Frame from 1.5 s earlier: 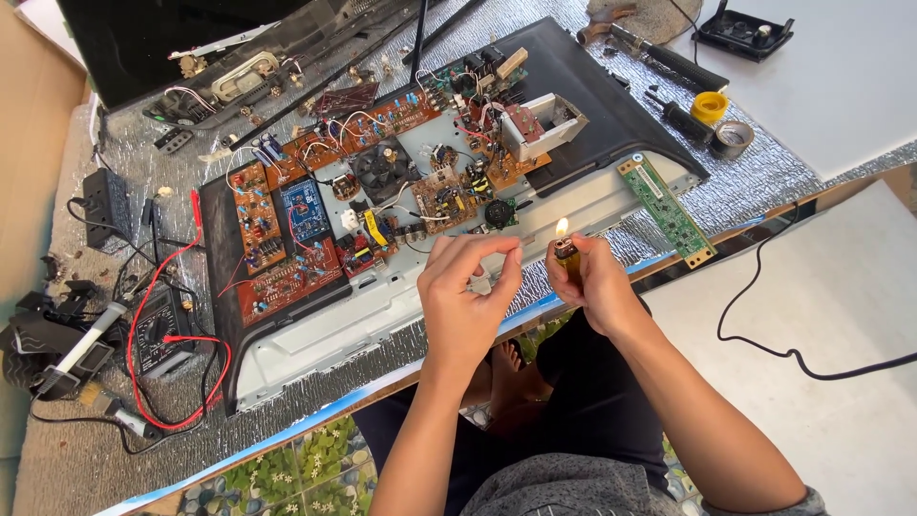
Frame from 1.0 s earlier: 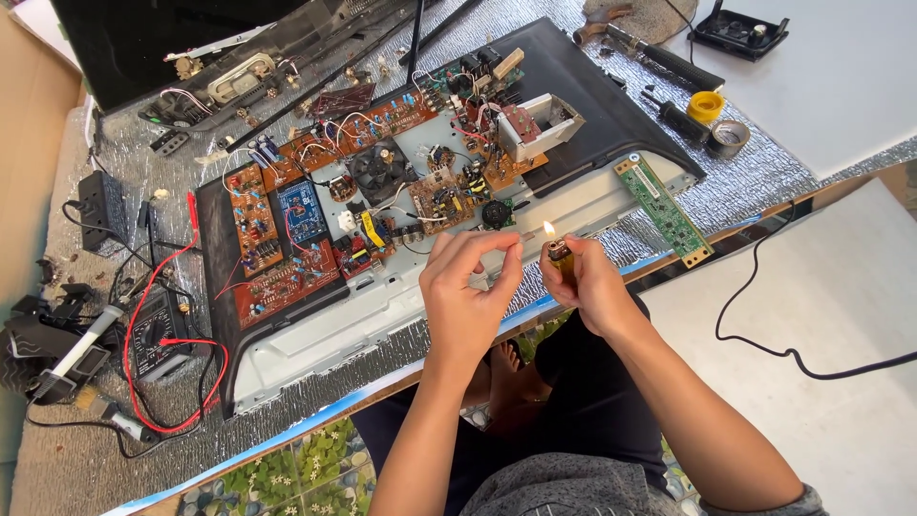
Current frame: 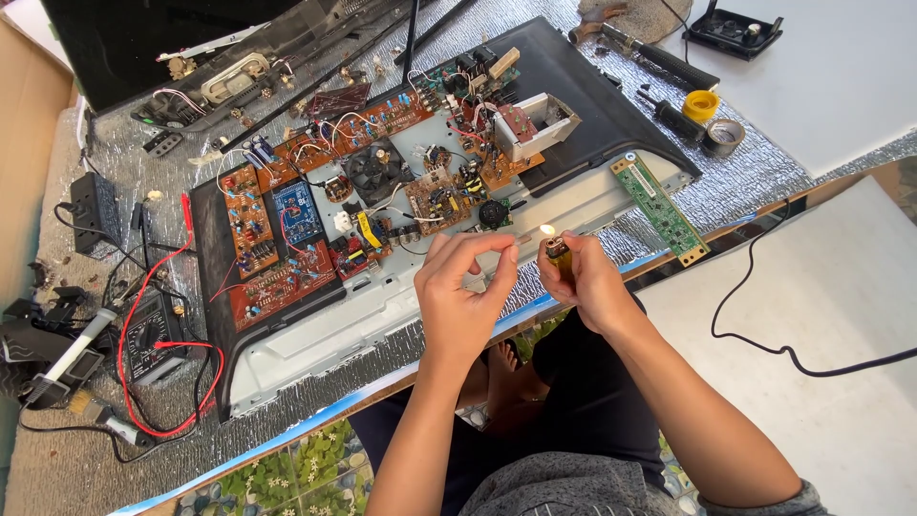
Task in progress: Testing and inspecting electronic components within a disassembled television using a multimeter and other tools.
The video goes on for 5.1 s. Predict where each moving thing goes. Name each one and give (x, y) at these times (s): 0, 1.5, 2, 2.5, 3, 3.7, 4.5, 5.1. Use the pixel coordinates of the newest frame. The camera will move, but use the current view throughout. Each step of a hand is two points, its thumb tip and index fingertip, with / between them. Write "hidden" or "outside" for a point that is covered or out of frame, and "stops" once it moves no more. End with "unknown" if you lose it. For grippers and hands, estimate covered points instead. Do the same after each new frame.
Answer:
yellow lighter: (562, 258) (559, 261) (559, 261) (560, 261) (607, 239) (555, 252) stops
small thin grey component: (524, 238) (530, 232) (530, 232) (530, 233) (453, 263) hidden hidden hidden
left hand: (513, 245)/(516, 241) (519, 237)/(519, 235) (520, 238)/(520, 236) (518, 238)/(518, 236) (441, 263)/(447, 265) (449, 262)/(451, 264) (439, 257)/(449, 257) (440, 259)/(442, 265)
right hand: (562, 234)/(554, 277) (558, 237)/(550, 279) (559, 236)/(550, 279) (560, 237)/(551, 279) (611, 233)/(593, 224) (535, 257)/(540, 239) (468, 276)/(470, 284) (468, 278)/(474, 285)

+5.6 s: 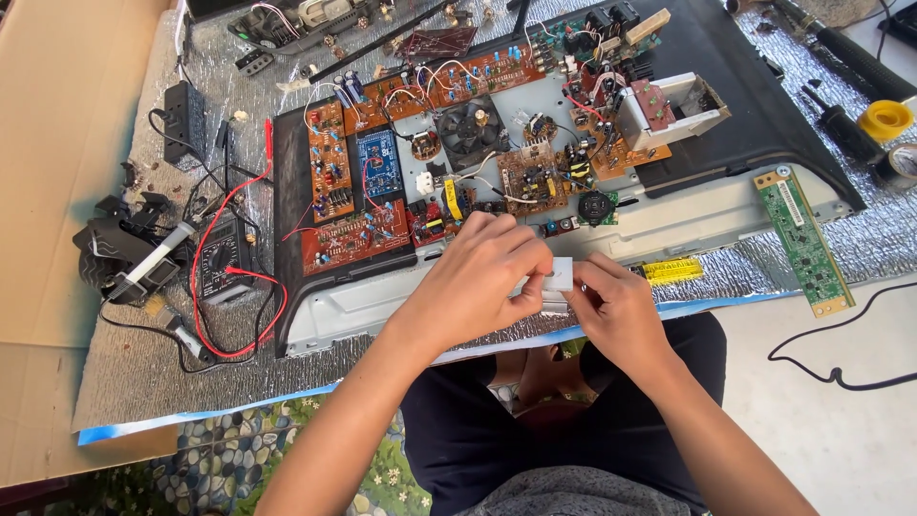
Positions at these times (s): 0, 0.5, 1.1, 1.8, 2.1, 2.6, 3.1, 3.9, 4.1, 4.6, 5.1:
small thin grey component: hidden hidden hidden hidden hidden (473, 348) (518, 443) (535, 480) (542, 491) (551, 483) (551, 473)
left hand: (533, 273)/(529, 283) (541, 262)/(543, 266) (529, 271)/(540, 272) (531, 281)/(542, 277) (540, 274)/(550, 266) (477, 340)/(480, 342) (502, 460)/(501, 457) (523, 502)/(527, 490) (532, 508)/(527, 496) (546, 505)/(530, 482) (545, 492)/(539, 465)
right hand: (563, 280)/(566, 289) (563, 283)/(564, 290) (564, 285)/(566, 293) (567, 287)/(569, 294) (571, 287)/(575, 295) (571, 307)/(581, 277) (528, 444)/(516, 431) (546, 484)/(547, 478) (556, 489)/(549, 479) (562, 481)/(556, 469) (564, 475)/(563, 471)

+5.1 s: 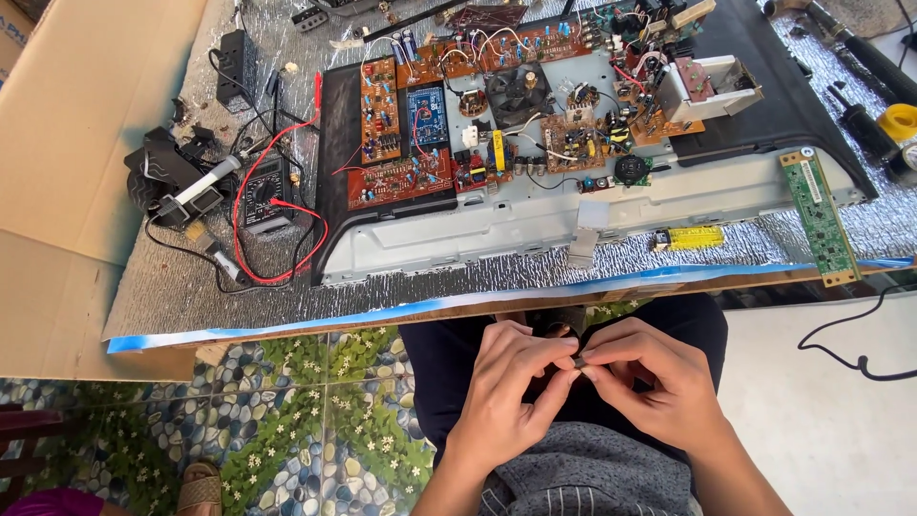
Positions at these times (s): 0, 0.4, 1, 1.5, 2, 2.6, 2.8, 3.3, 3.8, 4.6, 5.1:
small thin grey component: (579, 361) (580, 364) (591, 381) (588, 370) (587, 371) (626, 353) (651, 358) (671, 347) (577, 401) (564, 419) (571, 398)
left hand: (574, 373)/(572, 347) (572, 374)/(577, 347) (578, 387)/(576, 374) (576, 376)/(582, 365) (579, 367)/(580, 373) (478, 364)/(488, 376) (484, 396)/(478, 415) (445, 391)/(433, 375) (547, 422)/(548, 393) (560, 416)/(556, 420) (573, 392)/(570, 408)
right hand: (588, 369)/(588, 363) (588, 375)/(592, 369) (597, 386)/(604, 382) (591, 378)/(596, 374) (598, 371)/(587, 362) (638, 357)/(627, 353) (670, 357)/(641, 361) (691, 339)/(654, 357) (592, 397)/(590, 397) (602, 391)/(590, 391) outside

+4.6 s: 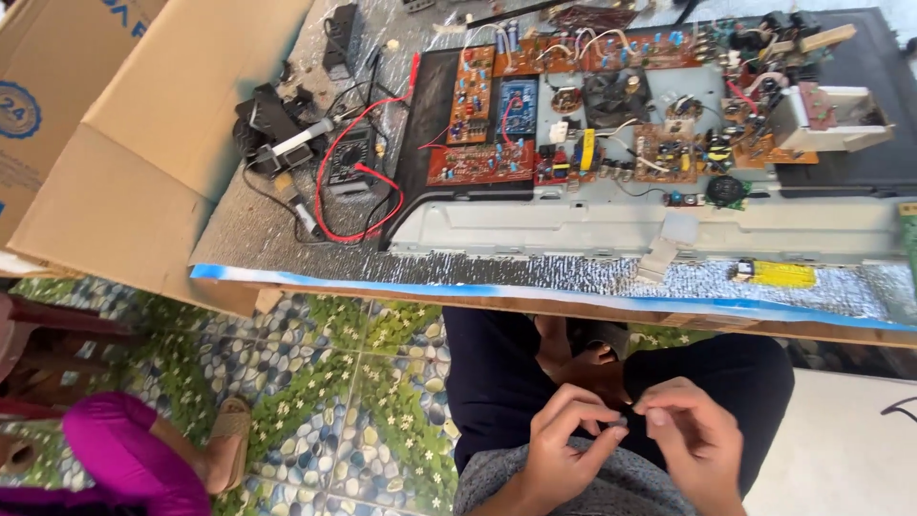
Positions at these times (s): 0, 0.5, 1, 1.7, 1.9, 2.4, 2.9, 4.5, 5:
small thin grey component: (620, 423) (625, 408) (653, 405) (648, 321) (639, 337) (650, 378) (648, 392) (610, 358) (535, 332)
black-handled screwdriver: outside outside outside outside (786, 385) (761, 413) (755, 414) hidden hidden
left hand: (616, 419)/(611, 422) (628, 402)/(621, 417) (652, 398)/(657, 402) (641, 320)/(644, 322) (632, 338)/(632, 336) (644, 378)/(640, 373) (646, 390)/(643, 388) (613, 356)/(612, 349) (533, 335)/(532, 328)
right hand: (663, 405)/(649, 403) outside outside outside (792, 397)/(797, 374) (768, 435)/(770, 405) (761, 432)/(757, 407) (707, 335)/(700, 317) (538, 343)/(536, 332)

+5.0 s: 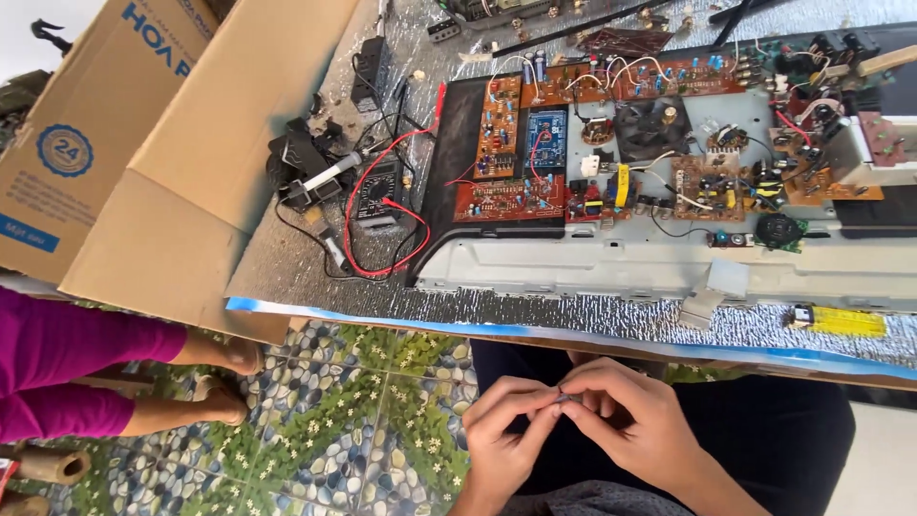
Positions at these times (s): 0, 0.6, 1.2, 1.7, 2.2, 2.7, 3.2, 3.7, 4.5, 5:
small thin grey component: (562, 397) (557, 358) (561, 327) (551, 327) (595, 338) (657, 338) (644, 341) (645, 345) (645, 369) (638, 378)
red multimeter probe: (441, 100) (441, 100) (441, 100) (435, 97) (470, 159) (573, 344) (584, 340) (588, 348) (591, 371) (590, 374)
left hand: (560, 403)/(559, 395) (549, 360)/(548, 355) (416, 106)/(420, 109) (424, 120)/(423, 109) (450, 173)/(436, 184) (554, 355)/(558, 331) (562, 347)/(571, 321) (568, 355)/(571, 332) (570, 380)/(573, 353) (572, 383)/(574, 358)
right hand: (565, 407)/(563, 395) (567, 365)/(565, 361) (568, 334)/(561, 331) (555, 338)/(559, 331) (619, 330)/(591, 333) (673, 350)/(665, 328) (657, 347)/(649, 332) (655, 354)/(649, 341) (660, 378)/(653, 366) (655, 382)/(646, 373)

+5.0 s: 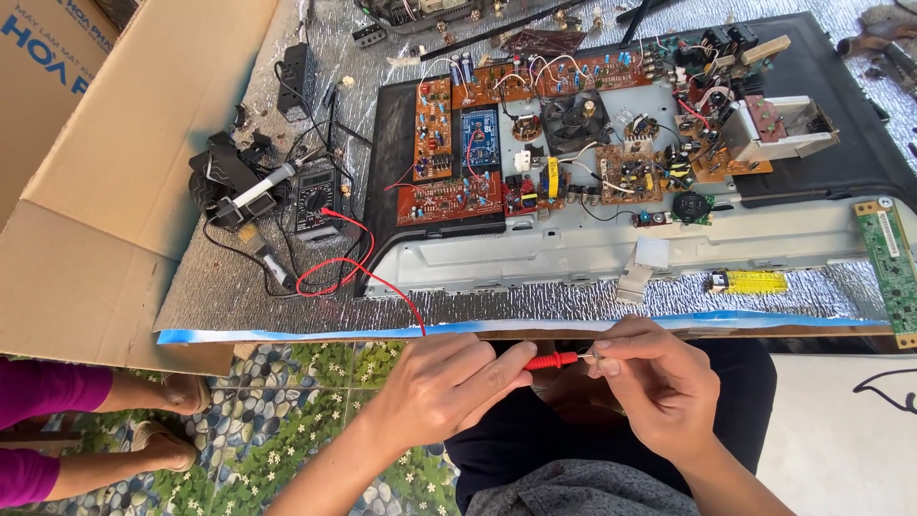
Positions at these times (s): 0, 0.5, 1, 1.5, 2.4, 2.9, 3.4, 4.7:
yellow lighter: (749, 281) (749, 281) (749, 281) (749, 281) (737, 278) (762, 302) (737, 305) (734, 303)
red multimeter probe: (546, 361) (554, 361) (556, 363) (573, 331) (586, 288) (644, 277) (695, 268) (708, 268)
left hand: (530, 372)/(529, 348) (537, 372)/(539, 349) (544, 375)/(540, 355) (562, 347)/(559, 324) (570, 301)/(568, 294) (610, 288)/(620, 275) (656, 273)/(672, 265) (670, 273)/(687, 264)
right hand: (605, 360)/(597, 353) (609, 362)/(605, 356) (613, 362)/(607, 358) (675, 344)/(715, 270) (755, 290)/(749, 257) (759, 318)/(767, 321) (772, 275)/(738, 322) (760, 281)/(730, 320)

